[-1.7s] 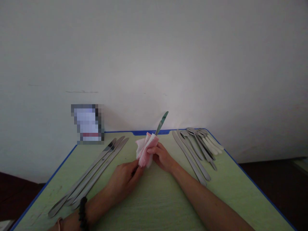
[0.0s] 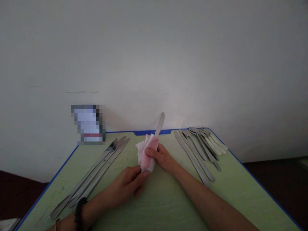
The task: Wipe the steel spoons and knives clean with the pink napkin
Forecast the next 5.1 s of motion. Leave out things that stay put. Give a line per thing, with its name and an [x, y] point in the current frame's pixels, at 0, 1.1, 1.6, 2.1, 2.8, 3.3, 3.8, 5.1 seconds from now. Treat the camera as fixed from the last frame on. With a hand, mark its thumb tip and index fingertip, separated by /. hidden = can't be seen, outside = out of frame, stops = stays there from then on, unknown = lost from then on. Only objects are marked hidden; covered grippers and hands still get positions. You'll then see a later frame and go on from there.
steel table knife: [153, 145] [149, 147] [148, 149] [151, 150] [151, 151] [154, 155] [157, 162] [156, 157]
pink and white napkin: [147, 152] [145, 153] [145, 155] [147, 151] [148, 149] [155, 143] [164, 140] [158, 140]
left hand: [150, 170]/[140, 187] [150, 177]/[139, 188] [146, 177]/[139, 190] [143, 178]/[139, 182] [145, 176]/[142, 180] [144, 179]/[143, 182] [151, 182]/[154, 175] [152, 177]/[157, 157]
right hand: [145, 149]/[145, 151] [141, 150]/[146, 156] [140, 154]/[145, 159] [145, 146]/[147, 153] [144, 144]/[145, 151] [157, 134]/[151, 137] [169, 131]/[162, 132] [161, 130]/[154, 132]

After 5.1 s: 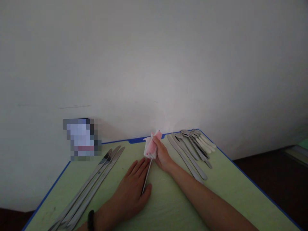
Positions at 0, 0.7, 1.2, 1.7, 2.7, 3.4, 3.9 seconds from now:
pink and white napkin: [152, 145] [153, 144] [160, 142] [156, 142] [155, 144] [152, 146] [152, 146]
right hand: [154, 135]/[148, 138] [154, 135]/[149, 137] [163, 133]/[158, 134] [155, 134]/[152, 137] [154, 138]/[152, 139] [150, 140]/[149, 140] [150, 140]/[149, 140]

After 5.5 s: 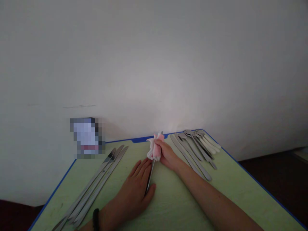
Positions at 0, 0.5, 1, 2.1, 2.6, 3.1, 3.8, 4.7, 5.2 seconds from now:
pink and white napkin: [155, 147] [155, 146] [159, 145] [157, 145] [157, 147] [157, 145] [164, 145] [157, 145] [155, 149]
left hand: [153, 182]/[155, 163] [153, 180]/[155, 162] [150, 178]/[155, 163] [151, 180]/[155, 163] [154, 182]/[156, 164] [154, 182]/[157, 163] [145, 183]/[155, 172] [150, 182]/[150, 181] [150, 180]/[151, 179]
right hand: [153, 139]/[153, 140] [154, 138]/[152, 139] [164, 130]/[156, 136] [160, 132]/[155, 138] [159, 133]/[154, 139] [158, 132]/[154, 138] [169, 131]/[164, 136] [160, 132]/[154, 139] [156, 135]/[151, 138]

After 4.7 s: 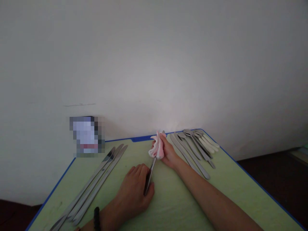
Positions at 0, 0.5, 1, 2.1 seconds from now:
steel table knife: [154, 163] [153, 162] [157, 167] [158, 169]
pink and white napkin: [157, 146] [154, 149] hidden [166, 145]
left hand: [150, 182]/[149, 181] [150, 180]/[150, 179] [152, 191]/[151, 188] [154, 188]/[152, 190]

